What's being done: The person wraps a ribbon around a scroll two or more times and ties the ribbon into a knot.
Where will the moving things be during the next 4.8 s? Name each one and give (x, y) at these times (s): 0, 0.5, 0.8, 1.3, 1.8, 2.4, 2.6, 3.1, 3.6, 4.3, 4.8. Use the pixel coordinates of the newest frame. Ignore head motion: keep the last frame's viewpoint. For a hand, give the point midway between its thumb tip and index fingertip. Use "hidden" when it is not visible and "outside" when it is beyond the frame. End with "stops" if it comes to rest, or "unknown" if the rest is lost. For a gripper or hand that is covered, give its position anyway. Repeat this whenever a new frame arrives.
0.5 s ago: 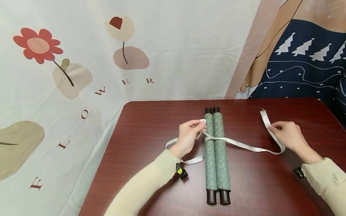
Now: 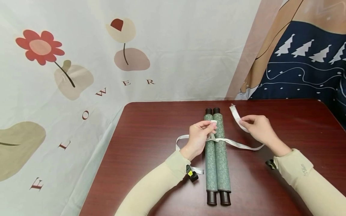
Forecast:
left hand: (212, 124) (212, 128) (211, 128) (211, 127) (201, 121) (201, 133) (201, 131) (200, 134) (209, 149) (238, 169) (239, 172)
right hand: (236, 122) (211, 125) (209, 127) (211, 126) (213, 125) (212, 127) (212, 127) (215, 126) (216, 124) (215, 122) (213, 124)

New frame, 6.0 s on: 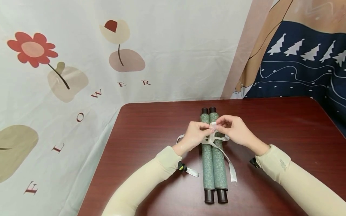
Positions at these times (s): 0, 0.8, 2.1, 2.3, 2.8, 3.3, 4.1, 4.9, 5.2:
left hand: (210, 130) (206, 130) (202, 129) (202, 129) (203, 129) (204, 130) (205, 131) (208, 147) (209, 144)
right hand: (211, 128) (217, 150) (259, 142) (265, 139) (247, 139) (214, 142) (216, 139) (215, 140) (213, 139)

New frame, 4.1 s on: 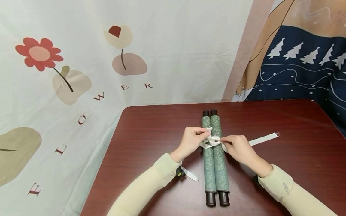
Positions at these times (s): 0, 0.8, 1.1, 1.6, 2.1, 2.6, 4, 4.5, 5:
left hand: (206, 133) (210, 149) (210, 146) (210, 141) (210, 139) (213, 140) (212, 152) (206, 151) (203, 154)
right hand: (218, 141) (216, 142) (215, 142) (214, 142) (214, 142) (214, 140) (209, 140) (210, 139) (213, 135)

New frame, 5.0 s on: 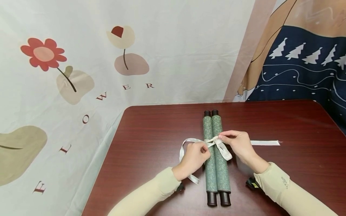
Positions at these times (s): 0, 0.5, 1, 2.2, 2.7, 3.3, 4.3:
left hand: (205, 154) (216, 156) (214, 157) (192, 154) (186, 150) (183, 147) unknown
right hand: (215, 135) (213, 136) (214, 136) (227, 130) (229, 135) (232, 139) unknown

